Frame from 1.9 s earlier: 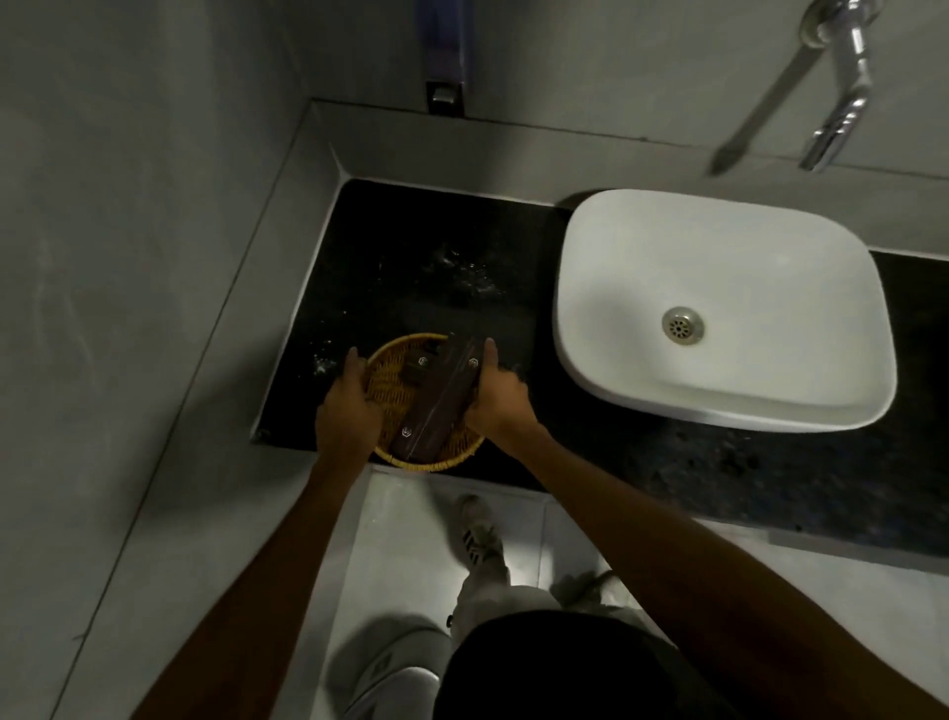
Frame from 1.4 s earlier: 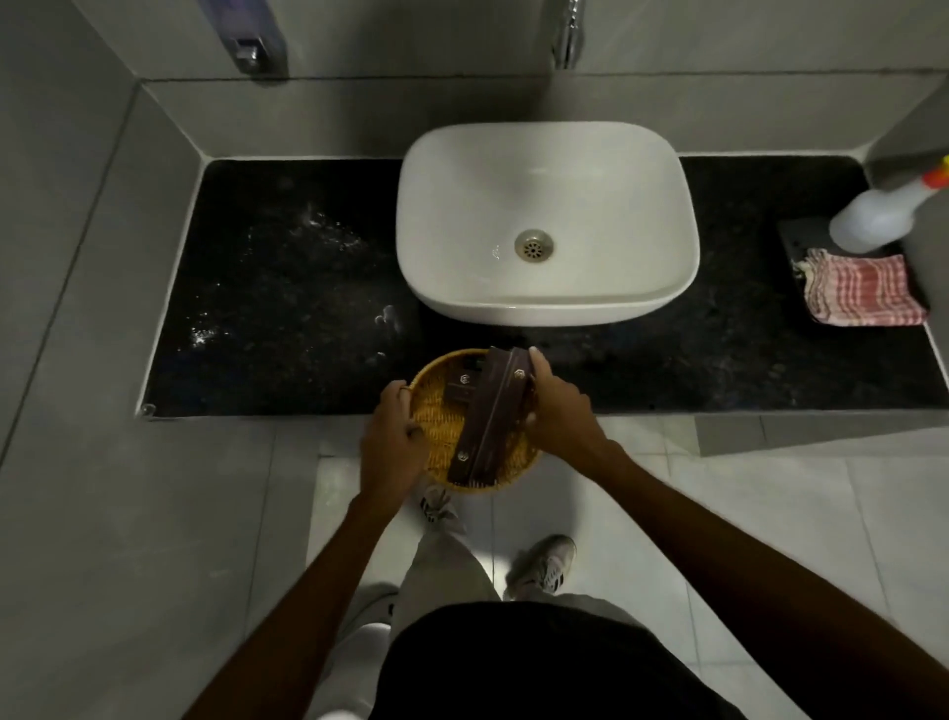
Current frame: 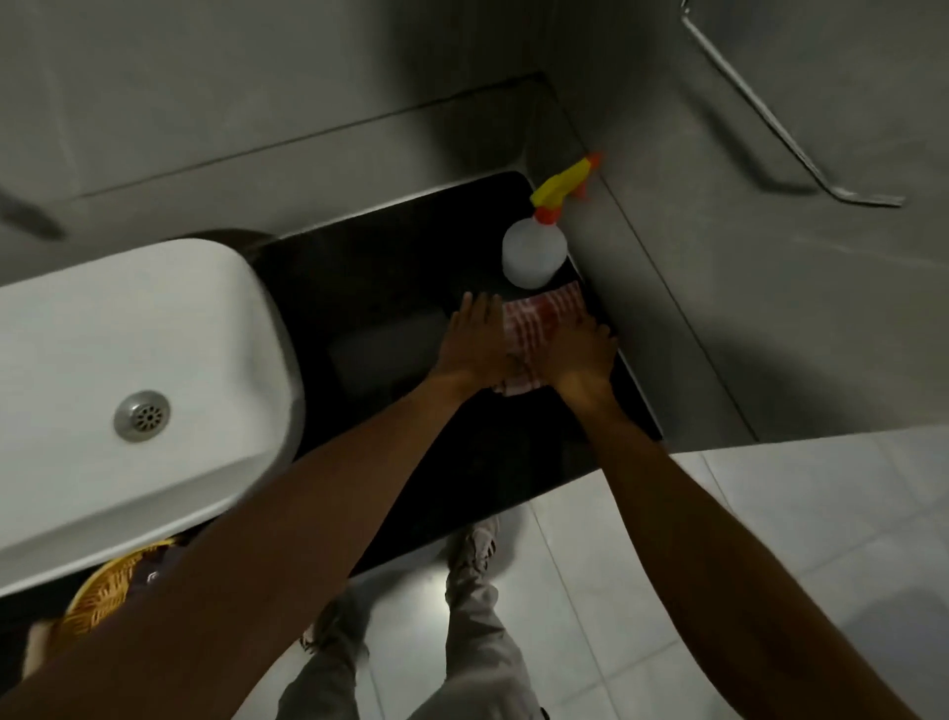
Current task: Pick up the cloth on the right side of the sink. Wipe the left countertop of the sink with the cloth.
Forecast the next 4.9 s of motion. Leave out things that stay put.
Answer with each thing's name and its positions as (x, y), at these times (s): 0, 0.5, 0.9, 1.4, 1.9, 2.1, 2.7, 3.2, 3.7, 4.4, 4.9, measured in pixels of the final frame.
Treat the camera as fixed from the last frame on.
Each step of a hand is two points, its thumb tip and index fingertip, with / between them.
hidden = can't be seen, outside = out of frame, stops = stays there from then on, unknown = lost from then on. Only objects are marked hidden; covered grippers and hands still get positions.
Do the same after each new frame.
red and white checkered cloth: (537, 336) (529, 327) (336, 319) outside outside outside outside outside outside outside outside
left hand: (520, 358)/(492, 297) (517, 332)/(493, 297) (266, 348)/(291, 332) outside outside outside outside outside outside outside outside
right hand: (535, 344)/(576, 307) (530, 324)/(530, 318) (330, 356)/(314, 318) outside outside outside outside outside outside outside outside

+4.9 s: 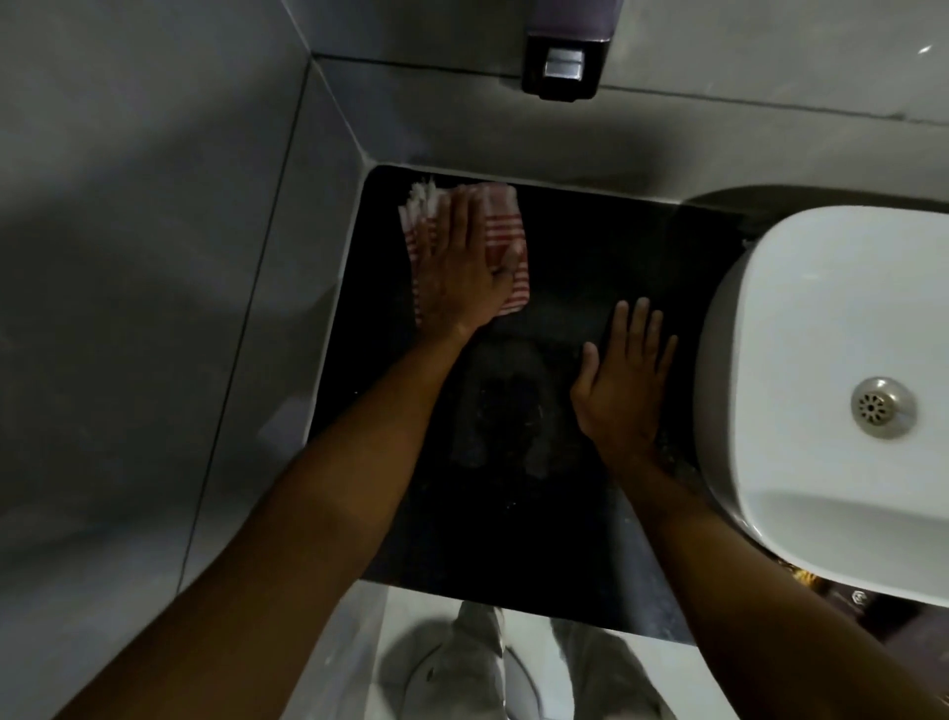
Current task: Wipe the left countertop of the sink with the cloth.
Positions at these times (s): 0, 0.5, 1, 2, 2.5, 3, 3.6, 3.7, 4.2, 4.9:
red and white checkered cloth: (466, 252) (389, 353) (343, 510) (507, 528) (341, 407) (516, 478) (478, 478) (442, 483) (561, 563) (518, 446)
left hand: (508, 248)/(464, 204) (433, 334)/(365, 323) (362, 506)/(308, 500) (571, 528)/(510, 483) (386, 429)/(339, 394) (536, 502)/(545, 451) (496, 508)/(524, 454) (471, 517)/(495, 461) (596, 602)/(615, 551) (417, 362)/(500, 409)
right hand: (596, 349)/(634, 309) (594, 348)/(632, 309) (592, 347)/(631, 307) (590, 350)/(628, 308) (610, 278)/(650, 232) (605, 323)/(638, 283) (595, 353)/(625, 312) (596, 354)/(626, 314) (591, 354)/(619, 314) (576, 448)/(563, 448)

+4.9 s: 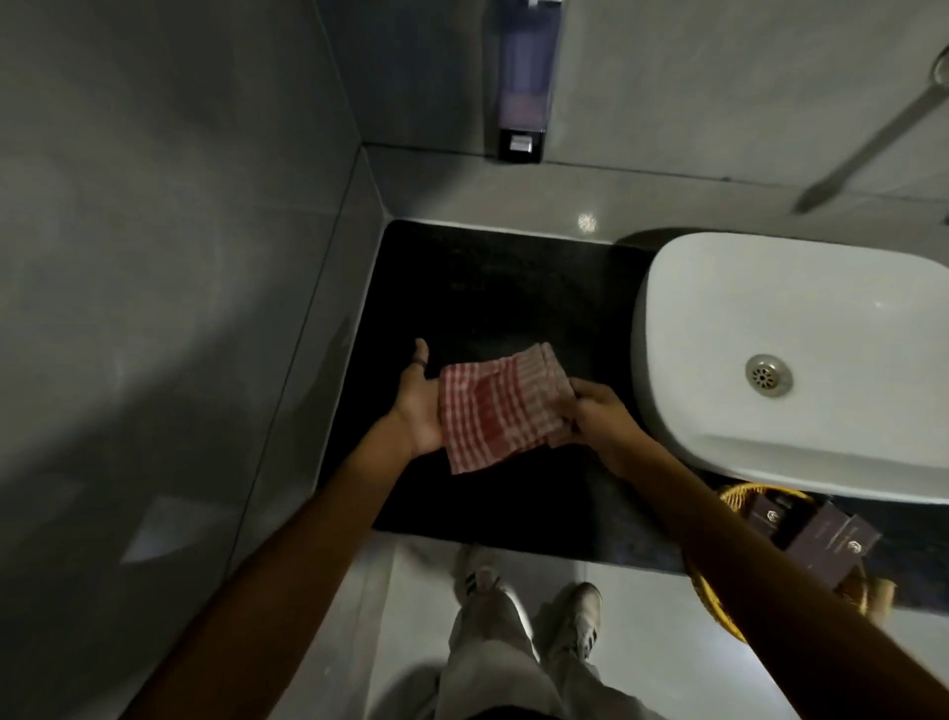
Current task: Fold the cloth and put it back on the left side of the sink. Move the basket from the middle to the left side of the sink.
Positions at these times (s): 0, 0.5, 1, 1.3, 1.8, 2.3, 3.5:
round wicker basket with brown boxes: (776, 564) (776, 564) (804, 591) (753, 586) (495, 449) (487, 444) hidden
red and white checkered cloth: (504, 407) (498, 323) (502, 326) (502, 326) (502, 326) (498, 318) outside
left hand: (430, 337)/(489, 377) (443, 309)/(444, 301) (730, 557)/(687, 494) (673, 544)/(669, 553) (430, 437)/(438, 444) (477, 324)/(439, 309) outside
right hand: (546, 398)/(537, 397) (552, 345)/(563, 335) (816, 569)/(837, 536) (781, 606)/(797, 593) (547, 459)/(555, 450) (532, 326)/(542, 333) outside

